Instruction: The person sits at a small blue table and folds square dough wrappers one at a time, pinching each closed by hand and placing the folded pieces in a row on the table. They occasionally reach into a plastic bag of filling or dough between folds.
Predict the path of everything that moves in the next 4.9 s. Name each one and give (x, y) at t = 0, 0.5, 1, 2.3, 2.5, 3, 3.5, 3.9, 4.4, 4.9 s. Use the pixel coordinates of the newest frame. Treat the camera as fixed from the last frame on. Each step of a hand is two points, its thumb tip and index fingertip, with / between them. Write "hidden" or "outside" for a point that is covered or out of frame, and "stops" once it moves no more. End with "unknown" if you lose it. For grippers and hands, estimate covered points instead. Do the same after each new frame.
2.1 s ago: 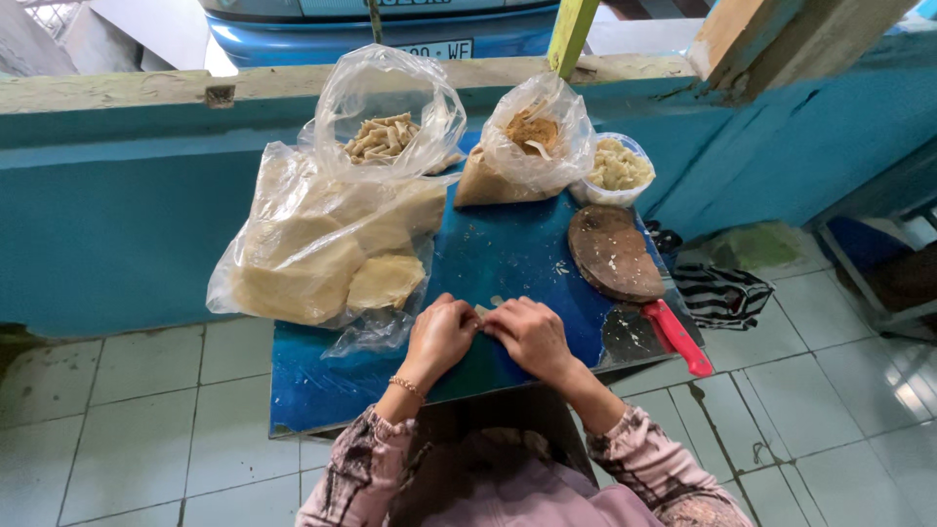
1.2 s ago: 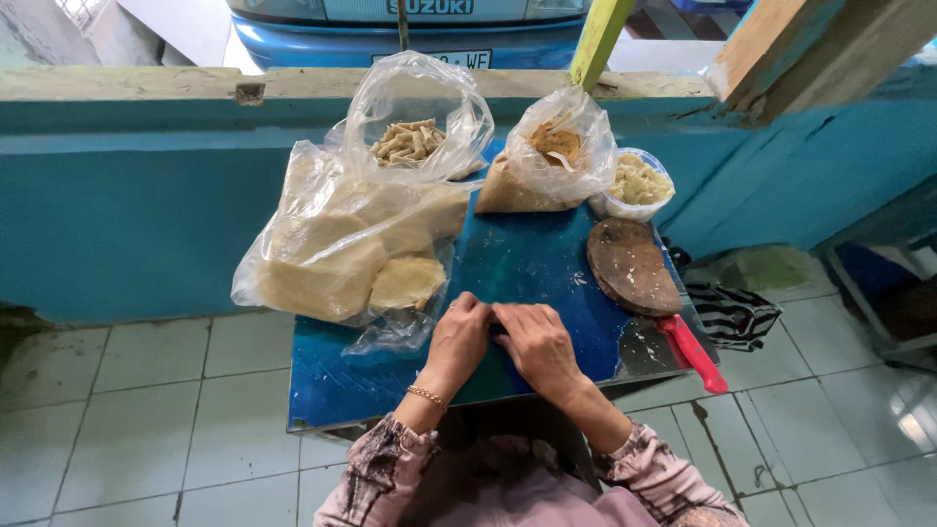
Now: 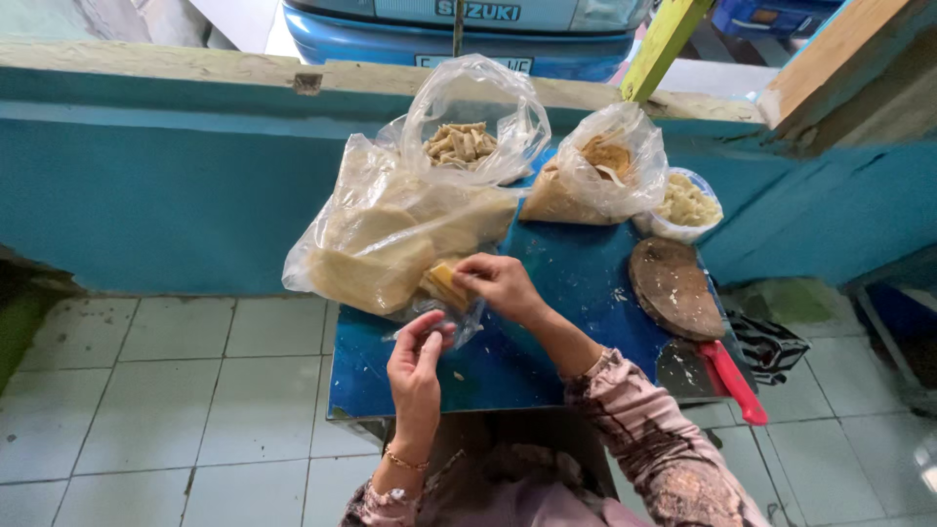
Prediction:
thin dough wrapper: hidden hidden hidden hidden hidden (562, 265) (543, 298) stops
thin dough wrapper: hidden hidden hidden hidden hidden hidden hidden hidden (566, 310) (530, 315)
thin dough wrapper: (448, 281) (510, 293) (521, 346) (526, 368) (522, 370) (472, 355) (515, 364) (522, 367) (459, 356) (476, 361)
left hand: (435, 334)/(438, 316) (503, 316)/(508, 308) (510, 345)/(514, 344) (517, 371)/(517, 359) (513, 373)/(512, 363) (454, 357)/(452, 352) (504, 364)/(506, 360) (506, 367)/(510, 360) (440, 354)/(440, 351) (458, 358)/(460, 355)
right hand: (456, 277)/(456, 276) (523, 316)/(523, 311) (537, 345)/(532, 336) (549, 357)/(538, 352) (538, 366)/(532, 357) (549, 285)/(551, 276) (531, 351)/(533, 332) (540, 354)/(532, 353) (573, 307)/(569, 297) (537, 340)/(534, 311)

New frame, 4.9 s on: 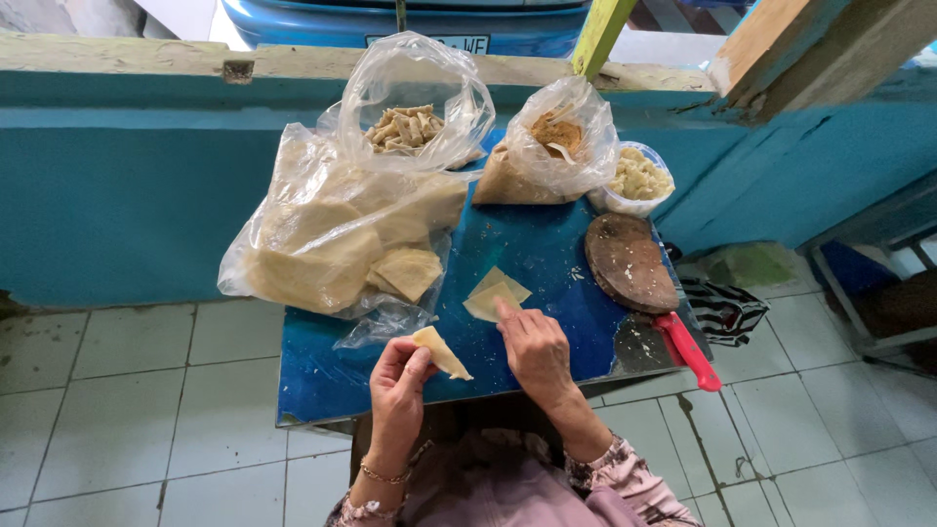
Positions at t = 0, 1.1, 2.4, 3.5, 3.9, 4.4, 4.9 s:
thin dough wrapper: (441, 353) (473, 344) (486, 377) (480, 385) (484, 395) (492, 382) (495, 371)
left hand: (422, 351)/(424, 348) (472, 357)/(474, 351) (478, 362)/(478, 358) (476, 365)/(472, 363) (484, 370)/(484, 365) (467, 361)/(476, 351) (476, 378)/(476, 355)
right hand: (502, 326)/(496, 297) (485, 371)/(491, 352) (495, 373)/(491, 367) (490, 377)/(488, 370) (507, 366)/(496, 364) (514, 358)/(507, 356) (516, 354)/(510, 343)

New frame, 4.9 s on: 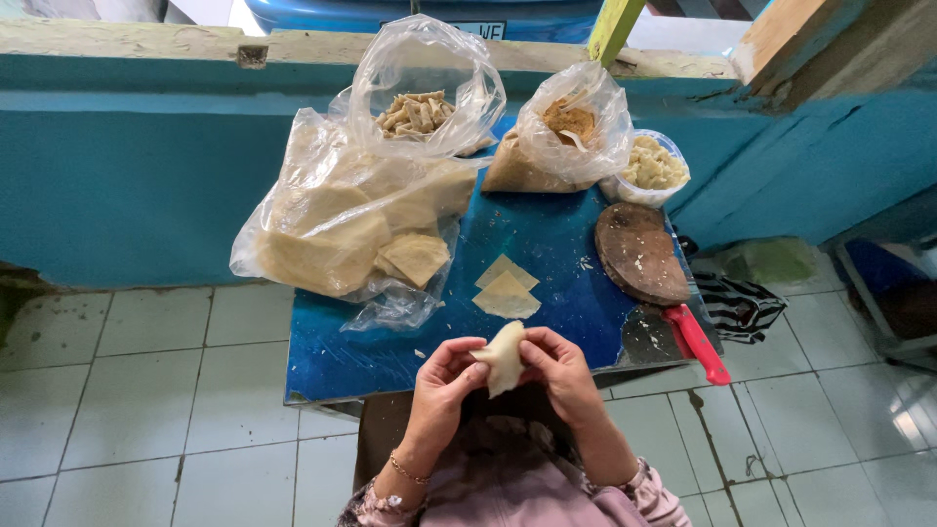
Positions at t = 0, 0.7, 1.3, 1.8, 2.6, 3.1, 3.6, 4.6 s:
thin dough wrapper: (501, 359) (487, 368) (501, 352) (493, 365) (498, 369) (503, 396) (517, 381) (504, 378)
left hand: (481, 365)/(482, 342) (472, 349)/(471, 337) (493, 369)/(488, 358) (476, 356)/(481, 358) (488, 364)/(492, 360) (484, 369)/(490, 371) (494, 383)/(497, 382) (490, 370)/(510, 361)
right hand: (522, 343)/(517, 332) (496, 395)/(495, 355) (516, 360)/(513, 337) (506, 366)/(505, 364) (509, 360)/(505, 361) (512, 361)/(502, 352) (535, 350)/(529, 346) (546, 364)/(532, 349)

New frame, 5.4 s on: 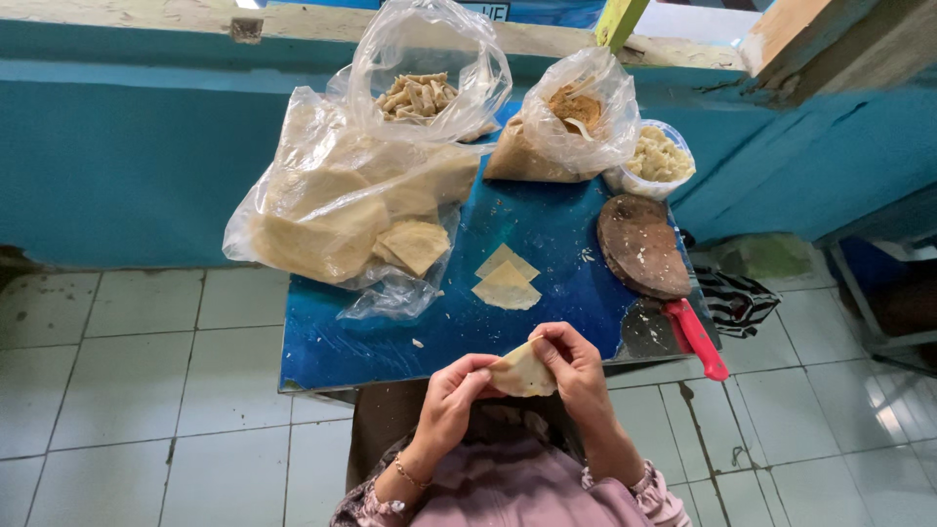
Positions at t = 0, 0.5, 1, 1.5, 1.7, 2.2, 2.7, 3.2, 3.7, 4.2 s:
thin dough wrapper: (521, 372) (516, 370) (503, 326) (515, 317) stops
left hand: (489, 371)/(503, 363) (486, 381)/(506, 348) (485, 335)/(485, 311) (484, 335)/(490, 324) stops
right hand: (537, 341)/(533, 341) (531, 340)/(525, 339) (511, 303)/(509, 296) (635, 197)/(644, 175) (638, 196)/(641, 185) (632, 188)/(639, 171) (529, 302)/(493, 278) (537, 261)/(498, 247) (648, 192)/(648, 185) (639, 189)/(649, 172)

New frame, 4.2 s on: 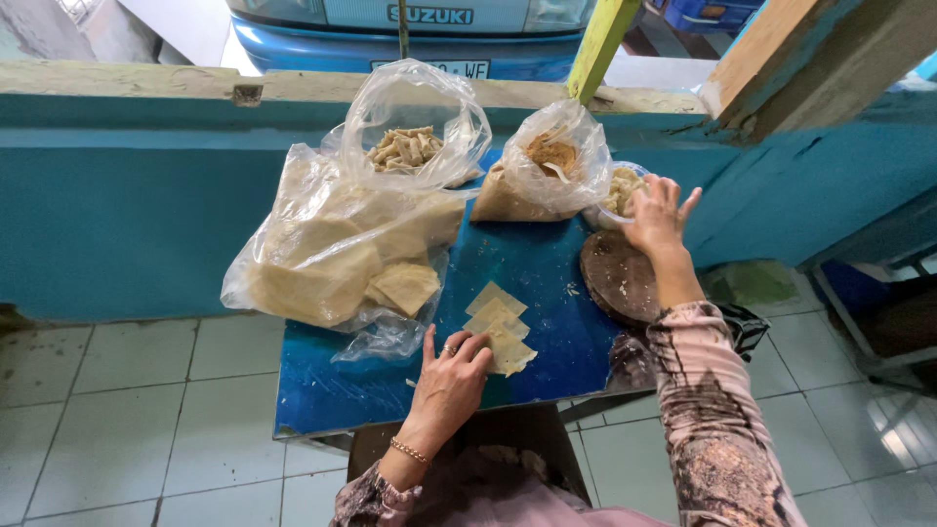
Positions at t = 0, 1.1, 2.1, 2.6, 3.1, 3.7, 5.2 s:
small white spoon: (556, 171) (556, 171) (570, 169) (577, 168) (580, 196) (517, 341) (557, 174)
left hand: (480, 370)/(486, 359) (481, 370)/(486, 356) (483, 379)/(484, 368) (477, 377)/(484, 363) (473, 371)/(481, 358) (483, 364)/(499, 342) (474, 363)/(465, 360)
right hand: (620, 224)/(629, 208) (546, 256)/(526, 233) (566, 161)/(569, 160) (593, 156)/(593, 161) (588, 192)/(586, 192) (538, 346)/(530, 334) (560, 212)/(567, 199)

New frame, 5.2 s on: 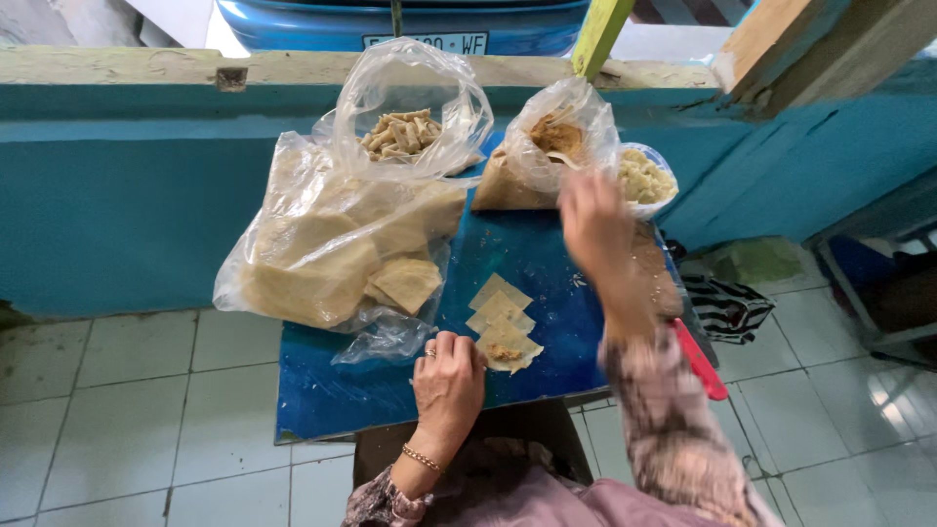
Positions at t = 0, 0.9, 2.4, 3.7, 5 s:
thin dough wrapper: (509, 348) (510, 344) (496, 335) (504, 362) (508, 360)
left hand: (478, 356)/(469, 353) (492, 362)/(493, 352) (484, 334)/(482, 328) (474, 307)/(484, 296) (496, 372)/(497, 367)
right hand: (565, 198)/(572, 183) (524, 350)/(537, 336) (503, 354)/(500, 342) (505, 375)/(512, 372) (510, 375)/(512, 369)

